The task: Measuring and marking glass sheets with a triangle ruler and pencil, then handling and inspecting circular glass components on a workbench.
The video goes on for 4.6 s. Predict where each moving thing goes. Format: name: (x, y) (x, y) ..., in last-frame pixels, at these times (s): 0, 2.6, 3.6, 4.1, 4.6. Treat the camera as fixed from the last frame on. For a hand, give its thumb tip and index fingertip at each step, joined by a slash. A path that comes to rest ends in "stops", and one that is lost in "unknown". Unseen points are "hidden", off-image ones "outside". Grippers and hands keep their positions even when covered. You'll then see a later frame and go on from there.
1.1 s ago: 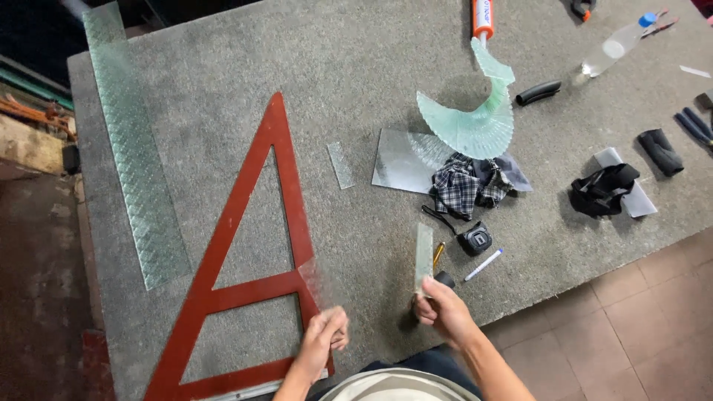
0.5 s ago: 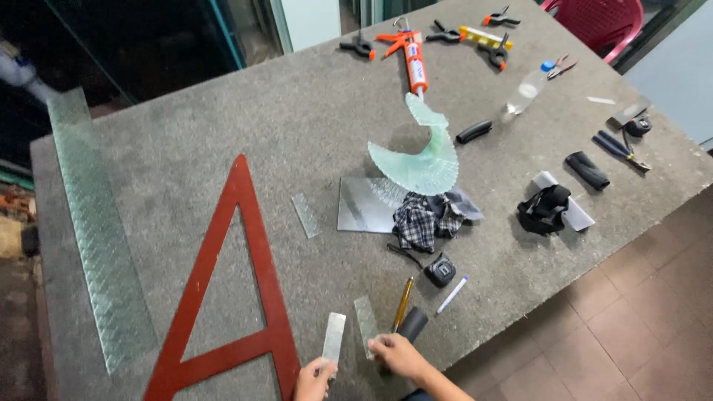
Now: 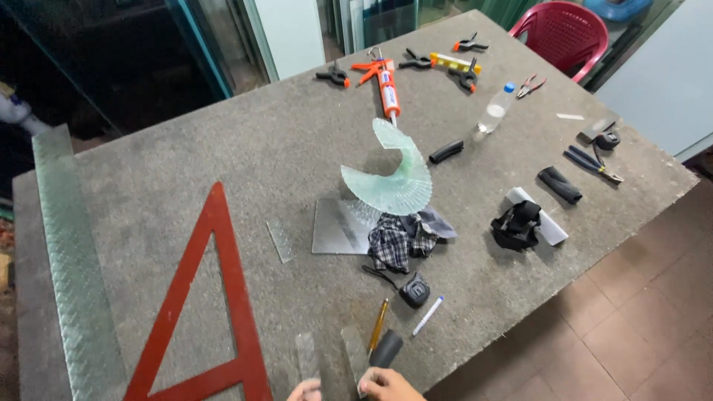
stack of small glass strips: (355, 356) (432, 273) (437, 262) (455, 273) (478, 259)
small clear glass strip: (308, 360) (340, 272) hidden hidden hidden
small clear glass strip: (280, 239) (337, 265) hidden hidden hidden
left hand: (322, 388)/(324, 375) (334, 264)/(340, 269) (431, 261)/(422, 259) (455, 268)/(450, 261) (418, 246)/(393, 225)
right hand: (359, 381)/(360, 388) (434, 277)/(429, 276) (440, 262)/(436, 242) (454, 276)/(451, 263) (479, 274)/(483, 256)

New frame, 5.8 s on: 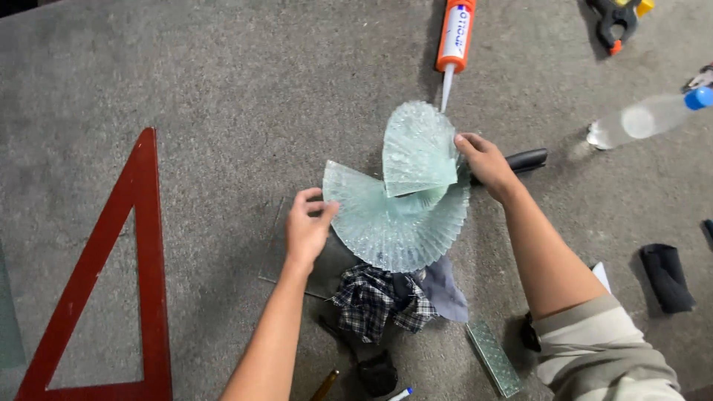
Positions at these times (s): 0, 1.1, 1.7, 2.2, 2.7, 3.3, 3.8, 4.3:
spiral glass sculpture: (403, 195) (398, 206) (365, 229) (361, 229) (353, 229) (356, 228) (344, 226) (341, 222)
left hand: (335, 205)/(318, 193) (343, 234)/(327, 219) (314, 264)/(297, 257) (312, 269)/(288, 258) (299, 246)/(293, 227) (305, 255)/(295, 232) (308, 245)/(299, 231) (310, 246)/(298, 254)
right hand: (452, 132)/(456, 133) (445, 143)/(444, 155) (399, 167)/(407, 178) (397, 168)/(406, 179) (389, 166)/(401, 177) (386, 171)/(403, 168) (492, 338)/(510, 326) (482, 371)/(503, 354)

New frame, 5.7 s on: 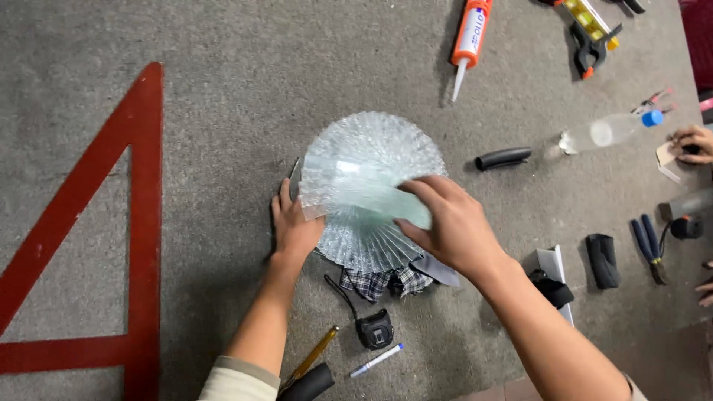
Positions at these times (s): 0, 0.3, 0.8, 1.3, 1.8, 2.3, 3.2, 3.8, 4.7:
spiral glass sculpture: (371, 184) (378, 178) (377, 182) (374, 192) (376, 192) (376, 192) (376, 192) (383, 201) (399, 200)
stack of small glass strips: (384, 200) (331, 196) (332, 195) (349, 198) (349, 198) (349, 198) (349, 198) (426, 202) (481, 296)
left hand: (322, 209)/(313, 188) (320, 212)/(312, 184) (317, 211)/(312, 187) (314, 210)/(313, 190) (307, 218)/(292, 191) (260, 332)/(247, 314) (283, 197)/(284, 199) (335, 182)/(339, 167) (405, 137)/(386, 119)
right hand: (401, 222)/(400, 186) (354, 214)/(349, 186) (354, 215)/(346, 178) (424, 197)/(431, 153) (475, 228)/(478, 220) (434, 378)/(436, 382) (434, 211)/(447, 189) (439, 206)/(454, 183) (501, 303)/(501, 292)

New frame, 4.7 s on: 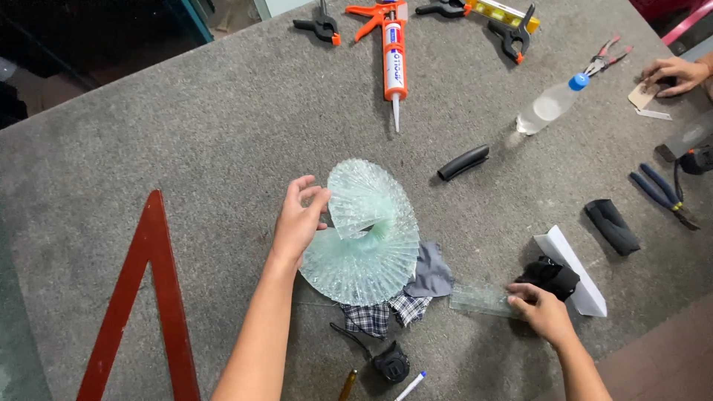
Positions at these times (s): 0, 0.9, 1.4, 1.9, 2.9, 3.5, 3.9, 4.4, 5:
spiral glass sculpture: (365, 236) (364, 236) (361, 236) (352, 238) (349, 238) (345, 237) (348, 237) (352, 235) (355, 227)
stack of small glass strips: (488, 301) (458, 304) (458, 304) (458, 304) (481, 301) (482, 299) (485, 294) (460, 263) (308, 253)
left hand: (325, 191)/(315, 179) (331, 211)/(322, 180) (304, 234)/(295, 199) (282, 249)/(273, 215) (282, 247)/(278, 221) (276, 249)/(272, 225) (275, 249)/(270, 227) (276, 246)/(272, 225) (276, 243)/(277, 223)
right hand: (511, 302)/(509, 291) (400, 207)/(412, 205) (394, 206)/(410, 199) (385, 204)/(403, 193) (478, 303)/(480, 280) (487, 313)/(486, 290) (488, 311)/(489, 286) (456, 279)/(466, 259) (310, 274)/(316, 243)

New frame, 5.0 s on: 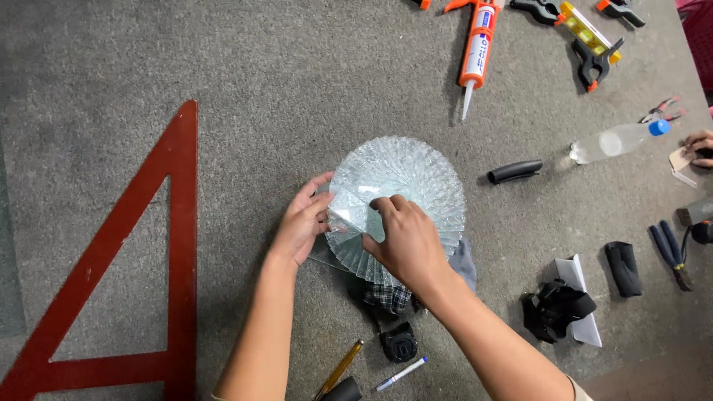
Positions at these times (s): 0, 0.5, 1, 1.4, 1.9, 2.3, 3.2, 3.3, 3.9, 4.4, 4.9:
spiral glass sculpture: (397, 203) (395, 204) (396, 205) (396, 204) (398, 206) (397, 207) (395, 206) (396, 206) (395, 207) (390, 203) (383, 193)
left hand: (331, 196)/(333, 176) (331, 197)/(335, 175) (329, 196)/(332, 176) (330, 195)/(333, 175) (331, 196)/(333, 174) (331, 197)/(332, 175) (331, 196)/(331, 174) (330, 196)/(330, 174) (331, 196)/(331, 174) (333, 195)/(348, 191) (344, 230)/(344, 187)
right hand: (365, 238)/(377, 209) (365, 239)/(365, 209) (368, 241)/(362, 210) (370, 241)/(354, 214) (379, 229)/(351, 216) (391, 229)/(369, 213) (394, 225)/(376, 219) (394, 225)/(377, 219) (397, 221)/(378, 214) (395, 225)/(377, 211) (388, 220)/(367, 210)

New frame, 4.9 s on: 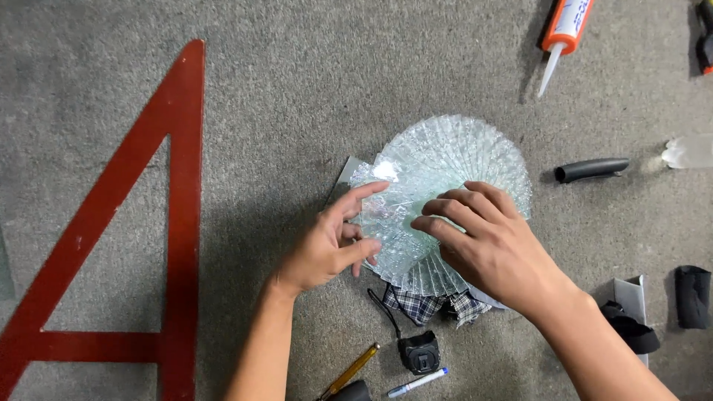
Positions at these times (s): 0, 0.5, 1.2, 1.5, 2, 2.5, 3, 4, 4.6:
spiral glass sculpture: (439, 203) (442, 195) (445, 189) (446, 189) (447, 189) (443, 188) (442, 191) stops
stack of small glass strips: (401, 232) (416, 234) (412, 227) stops
right hand: (441, 239)/(415, 224) (475, 260)/(477, 232) (437, 252)/(432, 237) (440, 249)/(436, 236) (438, 247)/(437, 233) (441, 241)/(436, 229) (444, 245)/(440, 235) (451, 247)/(424, 231) (451, 244)/(428, 225)

